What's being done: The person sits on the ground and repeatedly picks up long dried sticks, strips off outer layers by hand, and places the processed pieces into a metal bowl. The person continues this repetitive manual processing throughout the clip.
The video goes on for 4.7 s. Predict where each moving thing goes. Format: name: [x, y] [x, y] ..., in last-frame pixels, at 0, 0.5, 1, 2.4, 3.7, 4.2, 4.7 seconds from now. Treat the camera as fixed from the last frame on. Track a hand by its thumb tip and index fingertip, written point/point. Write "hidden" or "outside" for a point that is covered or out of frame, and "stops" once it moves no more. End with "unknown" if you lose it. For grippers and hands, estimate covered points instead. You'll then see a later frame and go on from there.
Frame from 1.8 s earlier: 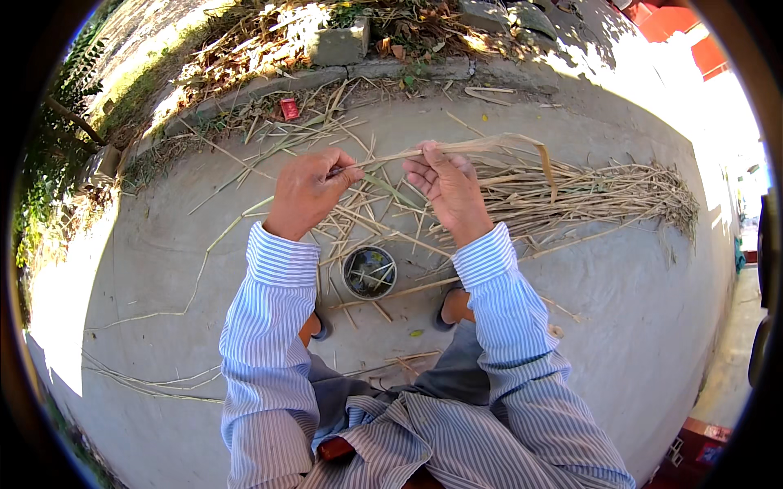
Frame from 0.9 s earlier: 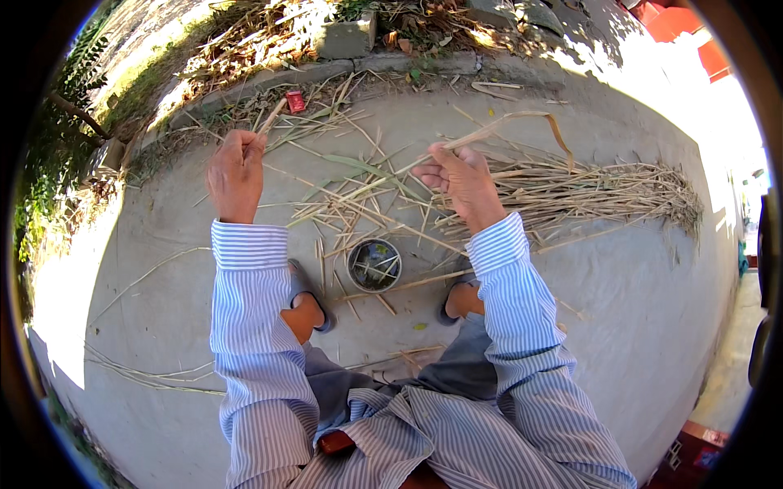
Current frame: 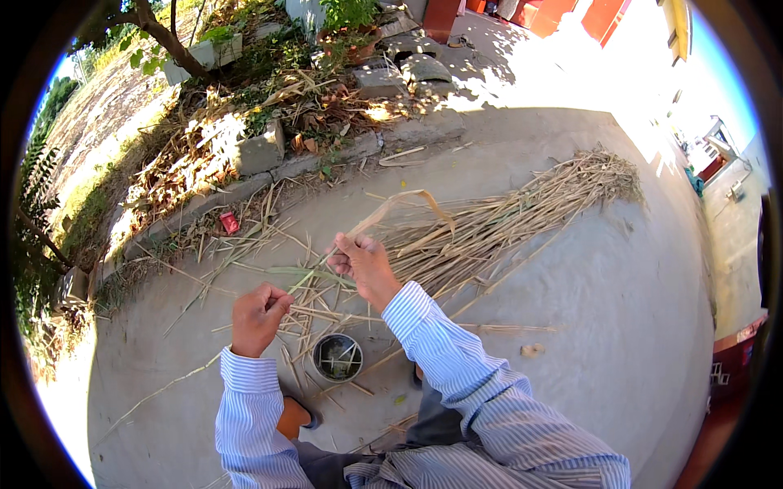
long greenish reed stalk: [263, 315] [257, 312] [254, 323] [281, 324] [256, 353] [232, 371] [182, 411]
bent dry reed leaf sheath: [398, 197] [463, 183] hidden [506, 296] stops
left hand: [288, 298]/[283, 301] [279, 300]/[275, 302] [282, 309]/[278, 310] [319, 278]/[323, 286] [224, 258]/[231, 260] [304, 303]/[296, 301] [238, 355]/[233, 348]
right hand: [342, 234]/[337, 244] [402, 200]/[389, 205] [373, 215]/[370, 218] [332, 261]/[331, 260] [339, 247]/[337, 246] [340, 234]/[339, 235] [316, 252]/[317, 253]

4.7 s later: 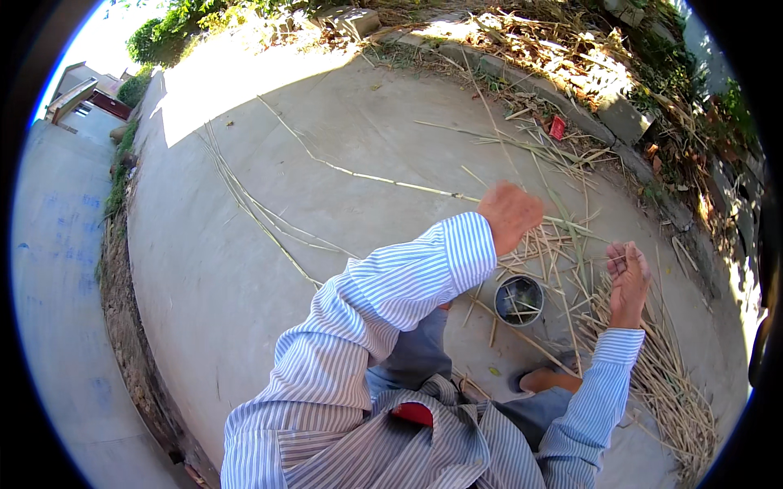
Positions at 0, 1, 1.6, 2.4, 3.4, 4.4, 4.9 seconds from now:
long greenish reed stalk: [410, 186] [290, 238] hidden hidden hidden hidden hidden
long dry tan reed stalk: [538, 235] [538, 235] [546, 286] [595, 301] [640, 343] [637, 268] [646, 265]
left hand: [517, 220]/[525, 214] [321, 264]/[313, 259] [436, 216]/[437, 199] [558, 294]/[578, 271] [545, 260]/[544, 238] [591, 239]/[593, 223] [576, 219]/[571, 209]
right hand: [632, 245]/[626, 244] [690, 346]/[687, 337] [578, 382]/[571, 383] [662, 407]/[656, 400] unknown

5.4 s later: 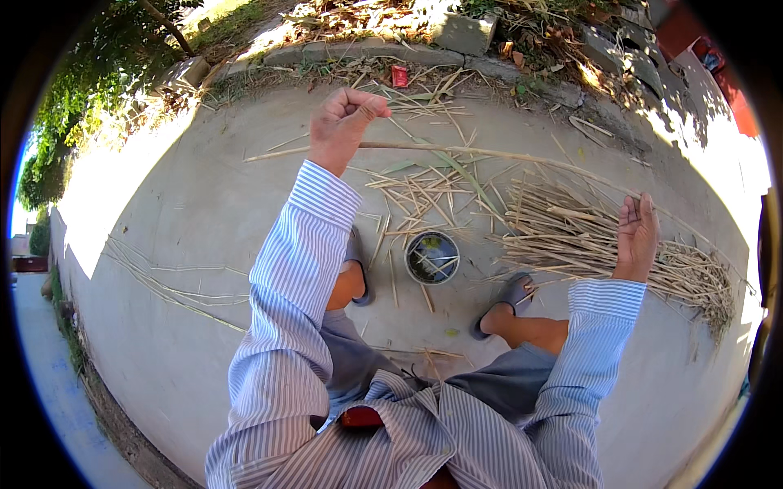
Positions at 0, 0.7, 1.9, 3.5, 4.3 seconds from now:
long dry tan reed stalk: [489, 153] [550, 174] [523, 186] [518, 160] [532, 161]
left hand: [384, 105]/[380, 108] [490, 186]/[488, 165] [426, 273]/[430, 270] [406, 126]/[396, 118] [471, 152]/[468, 140]
right hand: [648, 200]/[644, 196] [612, 177]/[605, 186] [612, 199]/[605, 201] [579, 167]/[571, 163] [597, 167]/[584, 170]

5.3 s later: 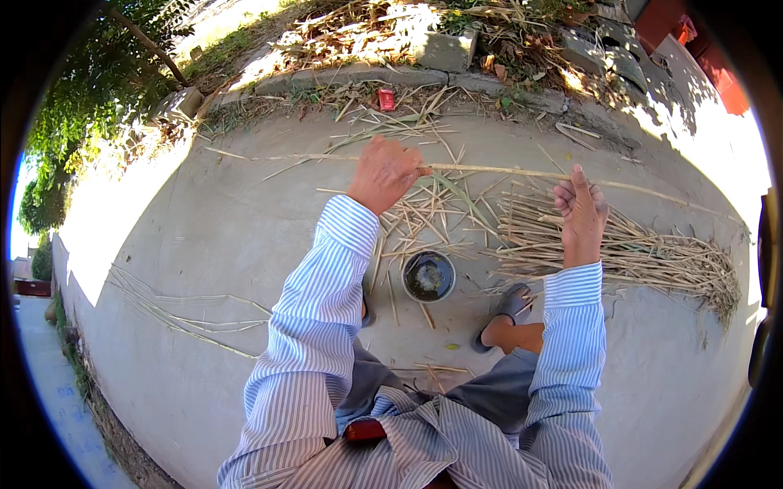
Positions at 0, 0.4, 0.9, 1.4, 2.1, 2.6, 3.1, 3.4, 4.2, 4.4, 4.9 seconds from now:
long dry tan reed stalk: [489, 170] [521, 173] [507, 173] [495, 169] [506, 170] [524, 179] [500, 172] [484, 176] [476, 174] [473, 176] [464, 173]
left hand: [435, 176]/[420, 165] [424, 177]/[416, 171] [470, 180]/[463, 167] [438, 176]/[429, 155] [440, 175]/[431, 154] [416, 140]/[401, 134] [392, 183]/[384, 176] [460, 188]/[457, 175] [445, 182]/[444, 179] [415, 147]/[416, 149] [430, 185]/[425, 171]
right hand: [579, 168]/[572, 178] [571, 167]/[558, 172] [550, 165]/[540, 176] [565, 165]/[556, 177] [574, 166]/[561, 179] [565, 164]/[550, 179] [564, 164]/[556, 171] [527, 166]/[518, 167] [531, 173]/[524, 168] [532, 174]/[523, 169] [538, 162]/[532, 161]

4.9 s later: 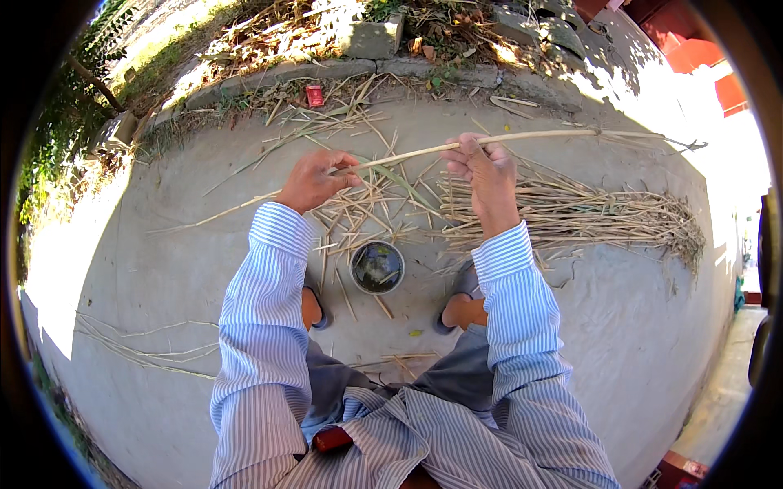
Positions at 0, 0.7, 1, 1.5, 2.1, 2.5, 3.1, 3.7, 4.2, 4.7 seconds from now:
long dry tan reed stalk: [391, 159] [415, 153] [403, 159] [393, 153] [373, 152] [369, 161] [361, 164] [364, 167] [366, 164] [357, 173]
broad dry reed leaf: hidden [559, 146] [522, 145] [492, 148] [405, 105] [377, 52] hidden hidden hidden hidden
short pale reed husk: hidden hidden hidden hidden hidden hidden [485, 129] [421, 127] [411, 138] [402, 149]
left hand: [358, 177]/[352, 163] [348, 178]/[343, 171] [388, 167]/[382, 158] [396, 157]/[391, 147] [352, 146]/[340, 154] [327, 122]/[326, 128] [394, 159]/[390, 156] [369, 160]/[359, 151] [371, 168]/[368, 164] [377, 172]/[373, 166]
right hand: [467, 137]/[461, 137] [484, 132]/[474, 134] [445, 139]/[438, 142] [447, 141]/[443, 136] [469, 133]/[460, 144] [468, 137]/[459, 147] [431, 142]/[423, 149] [446, 138]/[440, 145] [464, 131]/[456, 134] [454, 137]/[447, 138]

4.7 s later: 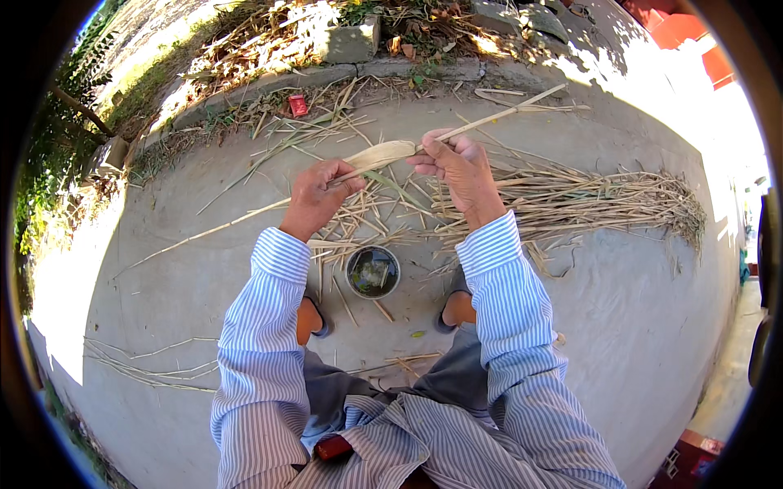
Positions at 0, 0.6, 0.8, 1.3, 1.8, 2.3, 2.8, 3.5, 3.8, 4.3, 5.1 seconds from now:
long dry tan reed stalk: [336, 182] [327, 188] [324, 181] [335, 167] [291, 154] [300, 152] [291, 159] [298, 184] [302, 211] [239, 242] [178, 387]
short pale reed husk: [377, 155] [285, 169] [318, 179] [323, 185] stops
left hand: [358, 179]/[353, 173] [285, 165]/[272, 165] [334, 180]/[328, 171] [318, 144]/[299, 134] [303, 157]/[297, 154] [293, 110]/[290, 108] [330, 157]/[321, 144] [374, 162]/[362, 157] [377, 178]/[366, 176] [318, 208]/[312, 202] [196, 398]/[185, 388]
right hand: [431, 136]/[425, 138] [431, 142]/[426, 142] [434, 136]/[431, 137] [436, 131]/[432, 138] [454, 130]/[447, 130] [440, 138]/[430, 138] [444, 137]/[435, 137] [418, 141]/[411, 144] [417, 142]/[414, 153] [451, 139]/[462, 127] [378, 211]/[379, 179]

